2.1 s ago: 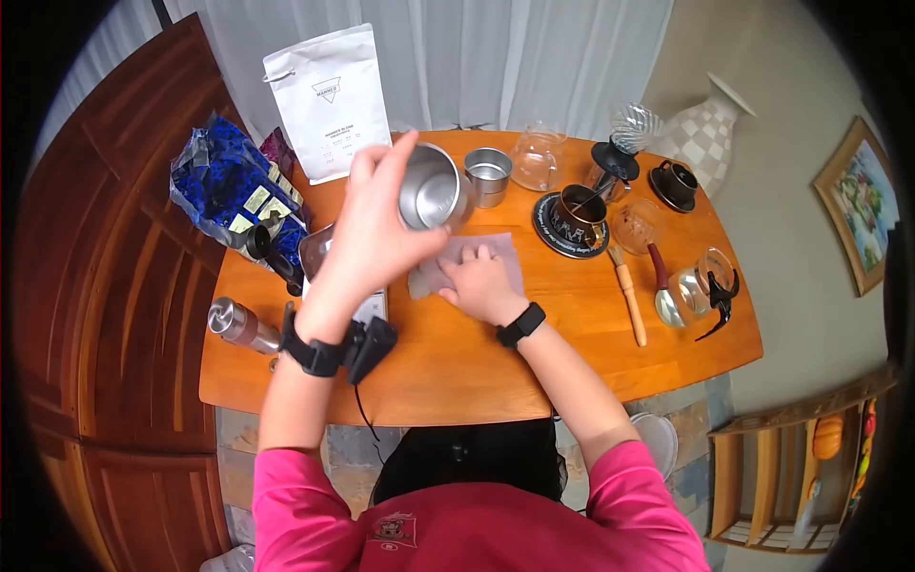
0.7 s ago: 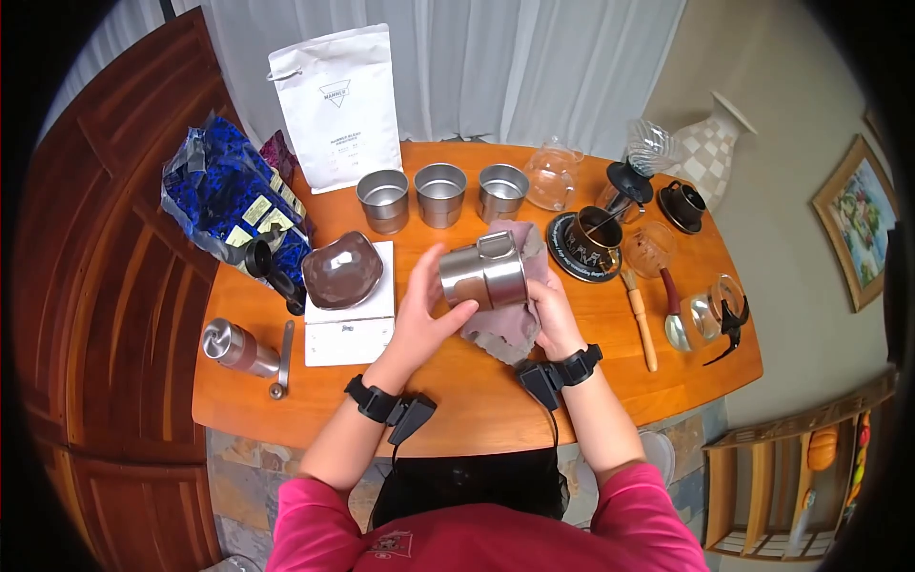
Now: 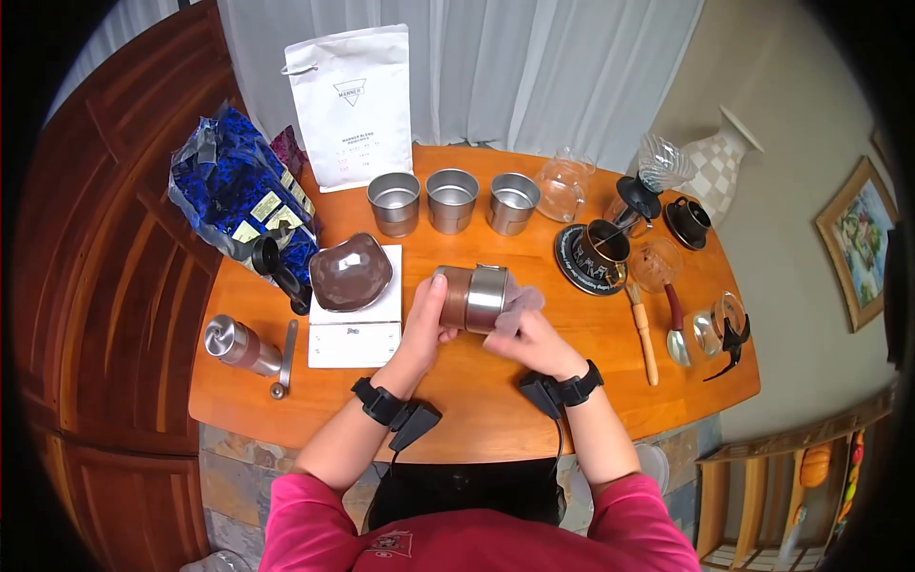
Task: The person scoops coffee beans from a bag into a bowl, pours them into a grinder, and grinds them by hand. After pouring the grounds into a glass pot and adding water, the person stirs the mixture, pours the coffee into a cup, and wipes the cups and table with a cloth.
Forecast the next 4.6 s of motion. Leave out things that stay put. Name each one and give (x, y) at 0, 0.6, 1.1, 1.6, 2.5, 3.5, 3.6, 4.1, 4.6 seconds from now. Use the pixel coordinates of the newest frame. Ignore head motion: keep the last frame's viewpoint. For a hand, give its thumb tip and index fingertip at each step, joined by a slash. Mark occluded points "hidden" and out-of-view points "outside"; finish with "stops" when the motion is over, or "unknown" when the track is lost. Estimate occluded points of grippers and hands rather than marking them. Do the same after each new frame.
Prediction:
steel mug with brown sleeve: (472, 299) (485, 309) stops
mauve-grey cloth: (518, 307) (520, 323) (522, 337) (522, 336) (519, 339) (522, 342) (527, 332) (521, 343) (513, 323)
left hand: (437, 277)/(459, 284) (457, 291)/(458, 276) (449, 281)/(467, 287) (455, 287)/(470, 282) (462, 293)/(462, 278) (457, 294)/(467, 267) (453, 292)/(465, 271) (458, 295)/(468, 269) (456, 289)/(466, 292)
right hand: (488, 341)/(493, 330) (472, 361)/(464, 299) (490, 342)/(476, 299) (490, 328)/(477, 298) (508, 304)/(485, 290) (528, 291)/(492, 285) (498, 325)/(478, 299) (503, 311)/(484, 297) (478, 333)/(485, 321)

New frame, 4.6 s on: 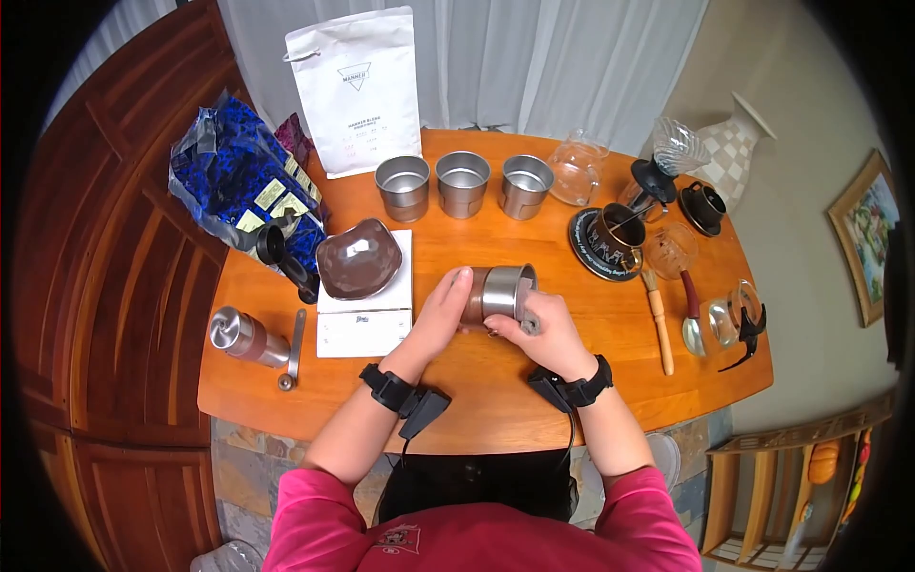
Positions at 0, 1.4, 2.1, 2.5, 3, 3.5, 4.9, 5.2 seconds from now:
mauve-grey cloth: (528, 310) (534, 319) (551, 309) (542, 309) (539, 318) (535, 336) (544, 312) (545, 321)
left hand: (467, 275)/(479, 278) (468, 277)/(478, 259) (482, 289)/(486, 254) (467, 274)/(481, 271) (469, 277)/(480, 255) (475, 284)/(484, 252) (481, 286)/(477, 253) (483, 286)/(479, 250)
right hand: (491, 321)/(498, 308) (487, 357)/(482, 292) (508, 311)/(506, 279) (499, 320)/(500, 278) (494, 345)/(486, 286) (515, 295)/(500, 274) (503, 339)/(495, 272) (514, 316)/(503, 269)

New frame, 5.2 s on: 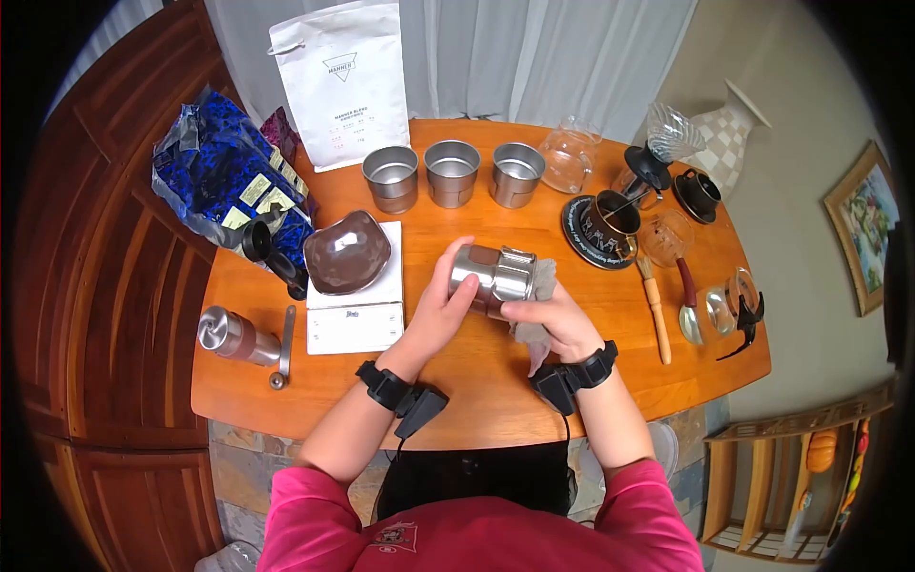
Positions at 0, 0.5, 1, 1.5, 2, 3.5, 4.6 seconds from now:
left hand: (474, 277)/(470, 240) (464, 270)/(471, 247) (477, 284)/(473, 239) (471, 277)/(472, 245) (463, 269)/(472, 250) (460, 272)/(472, 248) (454, 264)/(470, 258)
right hand: (507, 307)/(494, 259) (483, 322)/(485, 275) (543, 251)/(506, 256) (495, 312)/(490, 275) (491, 302)/(496, 274) (508, 314)/(491, 273) (482, 334)/(483, 274)

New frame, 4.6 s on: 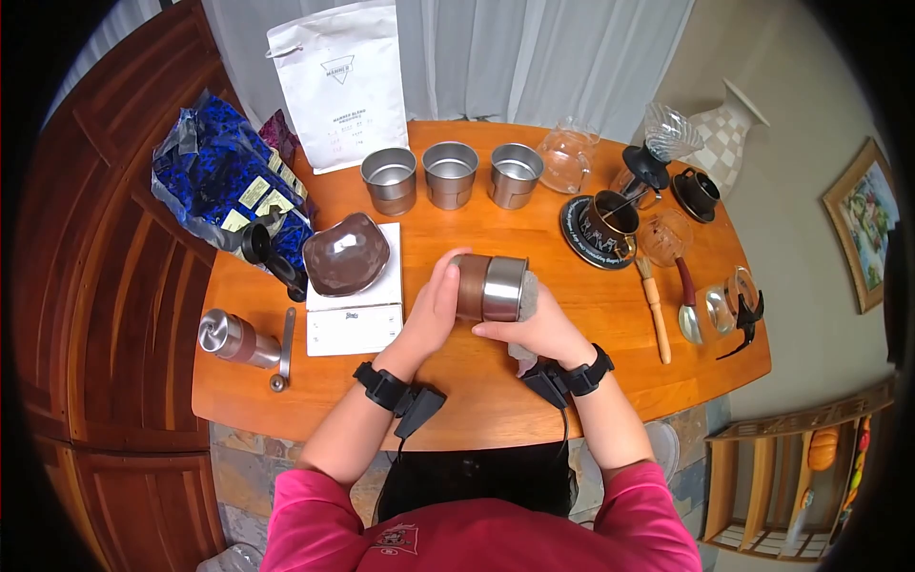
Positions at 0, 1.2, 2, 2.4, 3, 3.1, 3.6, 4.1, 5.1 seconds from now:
mauve-grey cloth: (528, 307) (529, 305) (535, 306) (547, 317) (535, 326) (544, 325) (529, 308) (538, 333) (536, 329)
left hand: (452, 265)/(469, 259) (459, 264)/(472, 250) (475, 282)/(474, 244) (478, 284)/(473, 244) (476, 283)/(476, 249) (481, 288)/(478, 247) (463, 270)/(474, 257) (477, 286)/(478, 243) (478, 282)/(474, 242)
right hand: (480, 335)/(481, 275) (482, 326)/(486, 273) (486, 330)/(486, 267) (533, 260)/(504, 259) (493, 310)/(486, 276) (511, 287)/(496, 268) (484, 332)/(479, 287) (504, 306)/(491, 274) (498, 303)/(491, 269)

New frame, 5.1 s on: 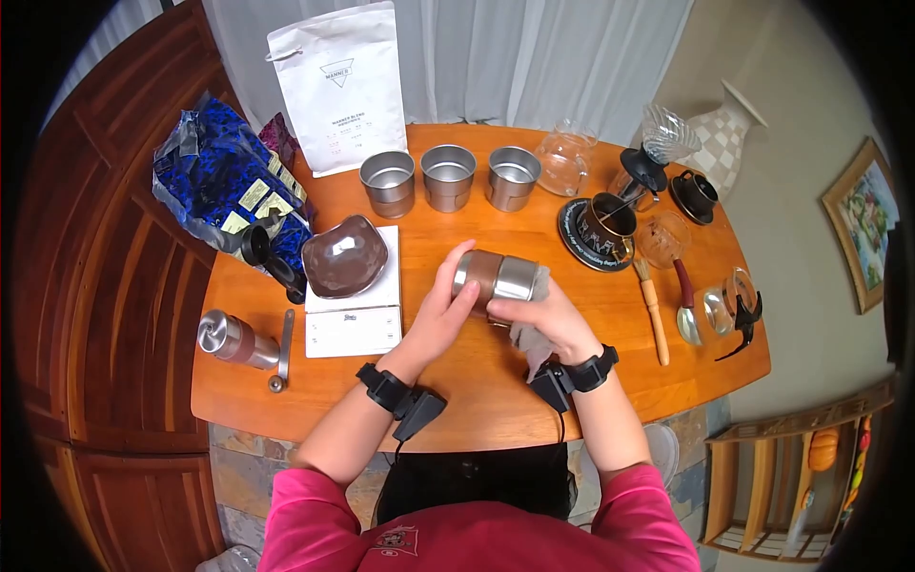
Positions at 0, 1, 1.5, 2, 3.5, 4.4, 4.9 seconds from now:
right hand: (495, 304)/(488, 271) (498, 312)/(485, 277) (501, 300)/(488, 272) (490, 319)/(482, 283) (508, 298)/(494, 272) (506, 305)/(492, 280) (498, 338)/(489, 278)

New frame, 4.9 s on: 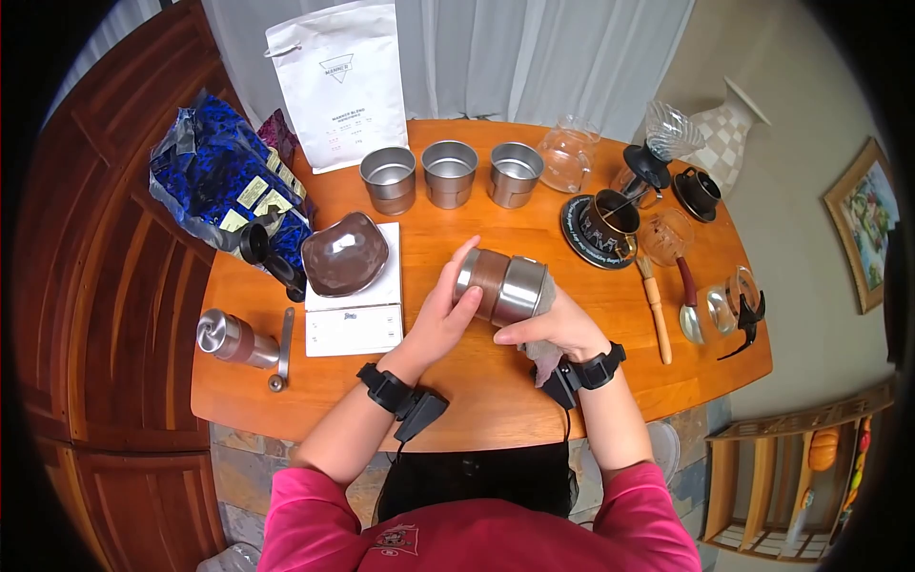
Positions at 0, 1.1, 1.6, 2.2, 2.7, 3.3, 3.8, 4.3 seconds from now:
mauve-grey cloth: (543, 317) (548, 324) (533, 309) (548, 315) (530, 330) (534, 341) (538, 331) (525, 351)
left hand: (484, 290)/(474, 240) (490, 299)/(476, 238) (464, 271)/(472, 259) (480, 290)/(470, 241) (472, 290)/(475, 252) (464, 275)/(475, 254) (463, 283)/(473, 248) (462, 276)/(476, 258)
right hand: (500, 337)/(491, 276) (505, 309)/(499, 265) (489, 330)/(480, 285) (538, 288)/(508, 263) (498, 368)/(474, 295) (496, 319)/(478, 276) (512, 318)/(488, 273) (486, 331)/(472, 291)

